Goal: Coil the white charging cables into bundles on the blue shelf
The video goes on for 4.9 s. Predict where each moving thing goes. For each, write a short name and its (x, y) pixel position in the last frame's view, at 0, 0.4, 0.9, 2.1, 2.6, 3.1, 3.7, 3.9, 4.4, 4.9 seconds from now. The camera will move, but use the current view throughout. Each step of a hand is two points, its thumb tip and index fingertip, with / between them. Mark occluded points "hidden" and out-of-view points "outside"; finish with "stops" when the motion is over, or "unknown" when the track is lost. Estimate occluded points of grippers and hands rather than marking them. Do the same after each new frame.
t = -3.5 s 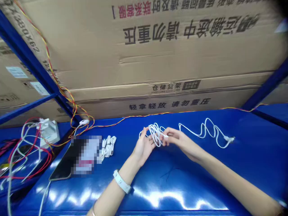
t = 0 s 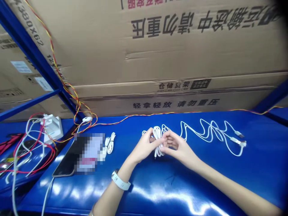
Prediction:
white charging cable: (158, 142) (165, 140) (167, 141) (158, 142) (159, 140) (155, 138) (141, 129) (144, 133) (156, 138) (160, 145)
black twist tie: hidden (164, 139) (165, 141) (167, 144) (168, 144) (168, 142) (177, 139) (178, 157) (176, 158) (176, 151)
left hand: (165, 139)/(160, 136) (164, 137)/(159, 136) (166, 140)/(167, 136) (166, 142)/(160, 139) (167, 147)/(164, 140) (163, 141)/(156, 136) (149, 127)/(141, 127) (148, 127)/(143, 127) (165, 145)/(160, 140) (164, 152)/(161, 151)
right hand: (160, 149)/(163, 142) (167, 141)/(167, 138) (166, 142)/(169, 145) (169, 144)/(174, 148) (170, 143)/(176, 148) (172, 142)/(177, 146) (178, 141)/(182, 143) (181, 157)/(182, 160) (182, 157)/(182, 162) (181, 152)/(185, 154)

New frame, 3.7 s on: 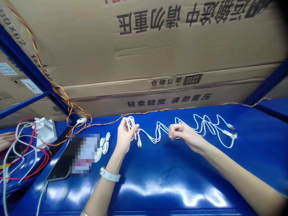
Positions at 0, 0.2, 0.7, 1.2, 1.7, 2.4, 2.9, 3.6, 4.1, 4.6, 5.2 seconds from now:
white charging cable: (132, 128) (135, 131) (147, 136) (151, 142) (158, 151) (138, 136) (139, 136) (153, 143) (155, 141) (158, 134) (180, 123)
black twist tie: (170, 136) (171, 152) (170, 154) (169, 147) (168, 151) (166, 165) hidden hidden hidden hidden hidden
left hand: (142, 125)/(134, 125) (141, 124)/(137, 125) (158, 142)/(154, 137) (158, 148)/(155, 148) (161, 156)/(158, 156) (145, 127)/(145, 129) (139, 126)/(144, 127) (150, 129)/(159, 132) (153, 137)/(153, 126) (148, 129)/(149, 125) (140, 126)/(143, 123)
right hand: (171, 137)/(175, 139) (174, 152)/(176, 155) (176, 153)/(176, 157) (175, 148)/(178, 150) (178, 154)/(179, 154) (181, 161)/(171, 152) (170, 164)/(166, 165) (156, 147)/(158, 147) (161, 145)/(158, 138) (170, 126)/(173, 133) (223, 100)/(216, 105)

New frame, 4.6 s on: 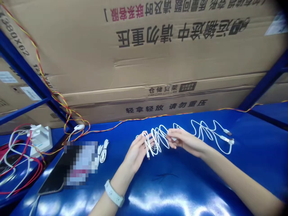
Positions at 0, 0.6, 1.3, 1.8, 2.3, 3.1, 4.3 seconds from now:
white charging cable: (157, 140) (178, 129) (183, 132) (181, 132) (182, 131) hidden hidden
white charging cable: (104, 152) (104, 152) (104, 152) (104, 152) (114, 151) (137, 147) (149, 150)
black twist tie: hidden hidden hidden hidden hidden (138, 144) (150, 146)
left hand: (146, 136)/(147, 132) (138, 132)/(141, 130) (135, 135)/(137, 132) (138, 138)/(138, 135) (108, 146)/(107, 138) (141, 136)/(135, 137) (151, 139)/(152, 137)
right hand: (168, 133)/(171, 139) (217, 107)/(211, 111) (233, 119)/(230, 122) (223, 126)/(231, 133) (227, 118)/(233, 118) (144, 149)/(144, 144) (152, 147)/(151, 150)

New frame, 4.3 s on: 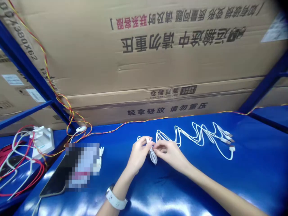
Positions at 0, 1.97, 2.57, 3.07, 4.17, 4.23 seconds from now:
white charging cable: (152, 152) (142, 142) (151, 154) (151, 162) (151, 153) (152, 153)
black twist tie: (152, 148) (163, 135) (173, 148) (173, 159) hidden hidden
left hand: (153, 141)/(154, 139) (149, 138)/(148, 146) (162, 160)/(156, 163) (160, 174)/(155, 172) (146, 135)/(154, 136) (146, 135)/(154, 136)
right hand: (154, 149)/(153, 152) (166, 136)/(165, 137) (174, 146)/(175, 152) (178, 160)/(178, 164) (151, 151)/(152, 153) (151, 151)/(153, 152)

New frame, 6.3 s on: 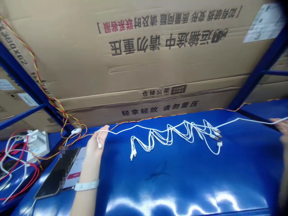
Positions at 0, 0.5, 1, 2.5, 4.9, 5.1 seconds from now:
white charging cable: (184, 124) (173, 132) (174, 133) hidden hidden hidden
white charging cable: (93, 160) (93, 160) (93, 160) (149, 150) (153, 146) (153, 145)
left hand: (98, 132)/(103, 125) (129, 135)/(130, 139) (128, 139)/(127, 141) (141, 139)/(140, 136) unknown

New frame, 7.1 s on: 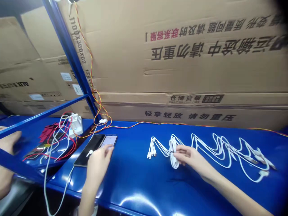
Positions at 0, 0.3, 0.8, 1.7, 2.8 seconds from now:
white charging cable: (174, 154) (173, 152) (173, 148) (157, 139) (164, 147)
black twist tie: (173, 152) (174, 152) (173, 148) (183, 143) (192, 155)
left hand: (114, 149)/(114, 148) (174, 155)/(177, 147) (177, 150)/(175, 146) (167, 138)/(164, 137) (172, 151)/(164, 153)
right hand: (173, 154)/(175, 155) (174, 153)/(171, 153) (177, 149)/(177, 152) (184, 144)/(187, 148) (193, 159)/(196, 161)

